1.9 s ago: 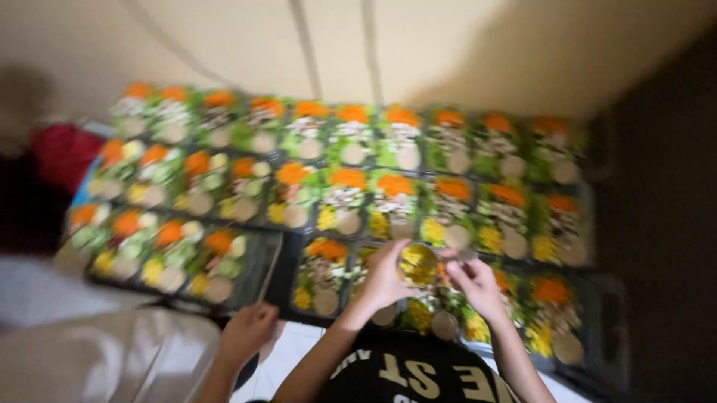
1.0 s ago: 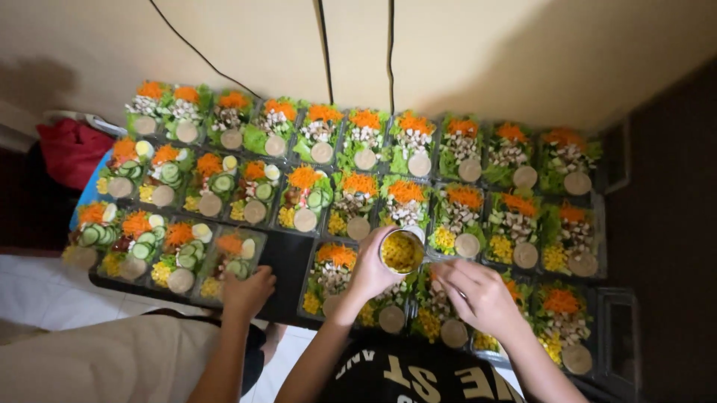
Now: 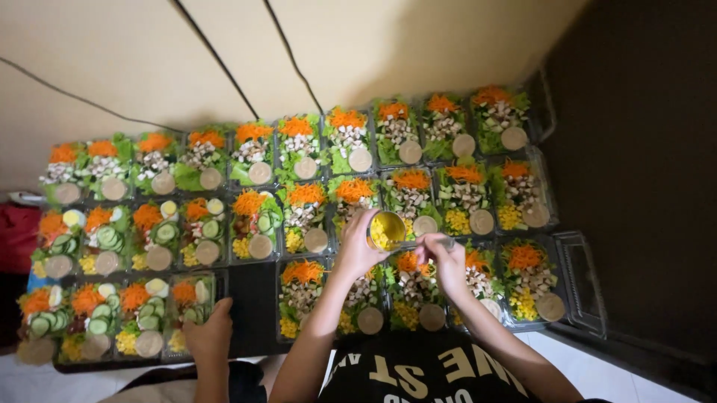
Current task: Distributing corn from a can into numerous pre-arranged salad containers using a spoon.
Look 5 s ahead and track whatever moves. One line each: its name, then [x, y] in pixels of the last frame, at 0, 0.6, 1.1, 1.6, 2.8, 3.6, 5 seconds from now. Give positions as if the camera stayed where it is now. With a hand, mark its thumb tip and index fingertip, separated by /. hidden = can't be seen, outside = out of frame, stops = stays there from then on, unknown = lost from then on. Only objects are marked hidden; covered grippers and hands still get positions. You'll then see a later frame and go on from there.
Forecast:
open can of corn: [385, 231] [388, 184] [369, 184] [379, 186] [405, 170] [425, 171] [414, 149]
metal spoon: [412, 243] [424, 191] [404, 181] [414, 184] [443, 172] [441, 187] [450, 146]
left hand: [387, 252]/[379, 207] [395, 204]/[380, 166] [380, 203]/[360, 165] [389, 204]/[370, 167] [412, 190]/[397, 151] [417, 194]/[423, 150] [418, 171]/[405, 135]
right hand: [427, 239]/[416, 244] [429, 196]/[427, 170] [450, 150]/[462, 133] [449, 149]/[452, 139] [500, 139]/[509, 140] [451, 191]/[442, 189] [465, 154]/[459, 150]

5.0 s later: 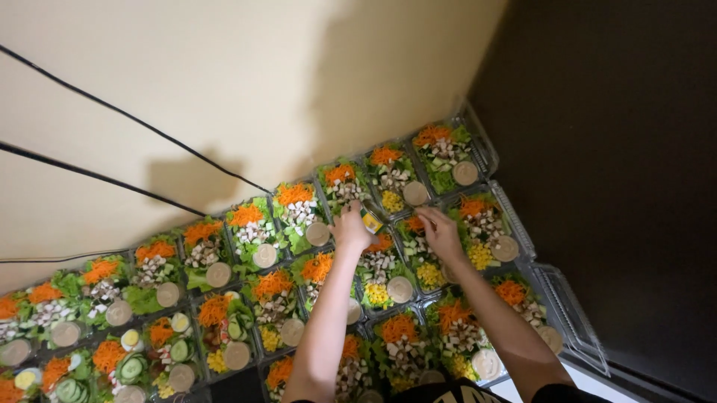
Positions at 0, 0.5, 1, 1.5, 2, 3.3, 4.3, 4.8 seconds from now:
open can of corn: [371, 219] [377, 217] [405, 209] [420, 194] [413, 185] [406, 195] [376, 233] [354, 268]
metal spoon: [406, 208] [415, 200] [432, 224] [447, 201] [461, 192] [465, 190] [460, 201] [370, 271]
left hand: [381, 243]/[358, 206] [384, 241]/[365, 202] [400, 238]/[397, 190] [418, 217]/[408, 175] [415, 211]/[402, 170] [408, 222]/[391, 174] [382, 260]/[363, 214] [349, 301]/[348, 251]
right hand: [422, 214]/[416, 210] [449, 208]/[437, 208] [448, 222]/[436, 223] [473, 208]/[461, 206] [483, 204]/[474, 201] [485, 201]/[481, 194] [482, 203]/[480, 208] [378, 273]/[374, 277]

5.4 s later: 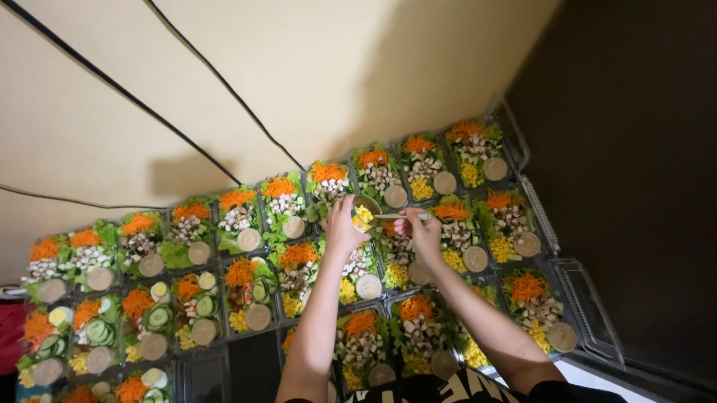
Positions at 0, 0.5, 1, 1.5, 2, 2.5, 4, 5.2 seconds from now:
open can of corn: [363, 214] [353, 207] [354, 208] [355, 211] [353, 211] [351, 227] [289, 234] [233, 270]
metal spoon: [389, 216] [388, 202] [389, 200] [384, 208] [385, 205] [362, 240] [314, 227] [254, 246]
left hand: [367, 238]/[354, 196] [355, 231]/[340, 196] [355, 232]/[343, 200] [356, 233]/[347, 197] [352, 233]/[341, 199] [348, 251]/[347, 207] [284, 252]/[279, 223] [249, 287]/[216, 256]
right hand: [407, 211]/[400, 213] [407, 203]/[400, 206] [405, 205]/[396, 204] [407, 204]/[401, 205] [402, 208]/[395, 206] [368, 243]/[362, 246] [324, 236]/[318, 235] [332, 229]/[334, 232]

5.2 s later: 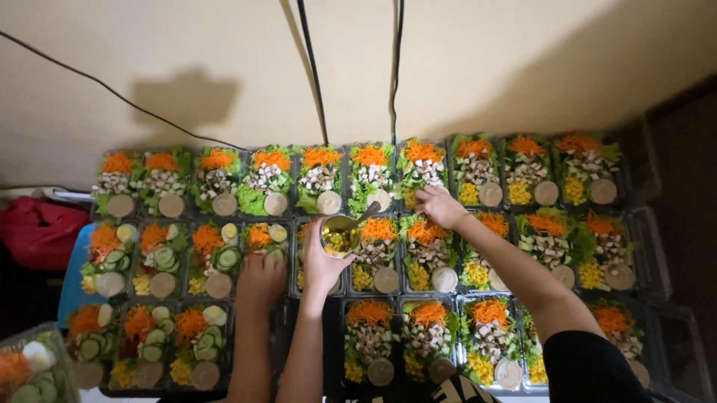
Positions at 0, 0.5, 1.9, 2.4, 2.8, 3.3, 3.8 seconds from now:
open can of corn: [339, 235] [332, 245] [318, 243] [277, 249] [273, 250] [272, 252] [277, 256]
metal spoon: [365, 216] [359, 226] [335, 256] [308, 251] [304, 251] [302, 254] [306, 258]
left hand: [353, 256]/[325, 217] [346, 263]/[318, 225] [329, 259]/[305, 226] [296, 260]/[261, 229] [293, 260]/[262, 230] [291, 261]/[258, 232] [296, 266]/[264, 234]
right hand: [420, 212]/[422, 216] [386, 252]/[378, 211] [326, 280]/[333, 251] [388, 193]/[389, 189] [372, 182]/[372, 180] [367, 207]/[378, 194] [373, 211]/[388, 202]

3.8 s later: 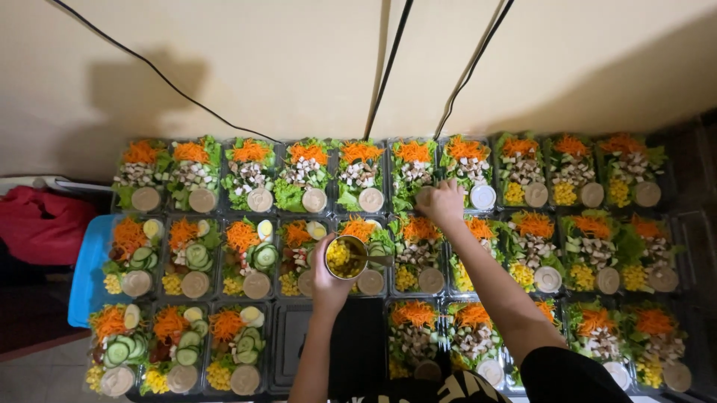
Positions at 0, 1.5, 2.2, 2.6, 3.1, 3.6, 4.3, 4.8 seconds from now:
open can of corn: [345, 257] [393, 238] [388, 201] [372, 196] [368, 201] [371, 201] [356, 229] [341, 222]
metal spoon: [376, 260] [400, 261] [409, 220] [428, 211] [416, 211] [431, 194] [375, 237] [351, 245]
left hand: [363, 268]/[332, 234] [380, 255]/[387, 219] [387, 222]/[376, 186] [371, 216]/[358, 181] [368, 222]/[351, 186] [371, 226]/[356, 187] [373, 240]/[355, 206] [333, 238]/[328, 207]
right hand: [419, 209]/[434, 200] [414, 264]/[402, 262] [440, 227]/[430, 222] [459, 220]/[449, 216] [433, 223]/[428, 217] [455, 214]/[447, 209] [403, 256]/[380, 250] [358, 245]/[349, 247]

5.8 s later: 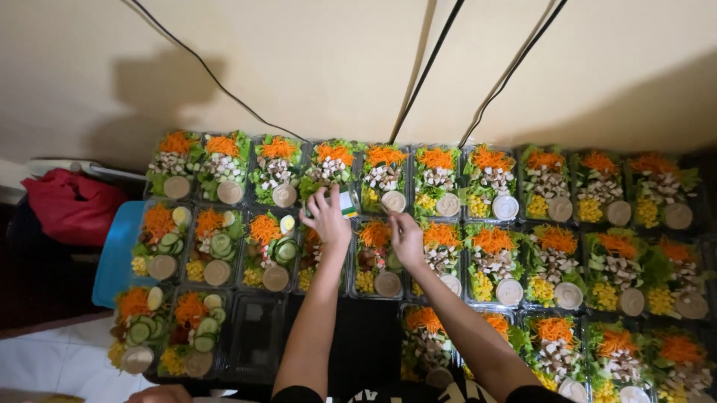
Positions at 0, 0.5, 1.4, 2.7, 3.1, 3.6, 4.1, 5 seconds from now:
open can of corn: [348, 203] [344, 202] [356, 218] [345, 204] [352, 205] [381, 252] [391, 275] [405, 231]
metal spoon: [383, 207] [389, 204] [371, 235] [390, 210] [400, 213] [389, 264] [403, 292] [427, 254]
left hand: [339, 220]/[336, 189] [339, 221]/[333, 188] [348, 238]/[347, 202] [343, 225]/[331, 192] [353, 222]/[336, 191] [393, 265]/[372, 230] [393, 283]/[383, 250] [405, 252]/[393, 218]
right hand: [390, 216]/[388, 219] [403, 215]/[394, 211] [371, 238]/[363, 241] [401, 222]/[396, 220] [425, 223]/[419, 222] [389, 273]/[388, 267] [421, 300]/[412, 301] [456, 262]/[449, 258]

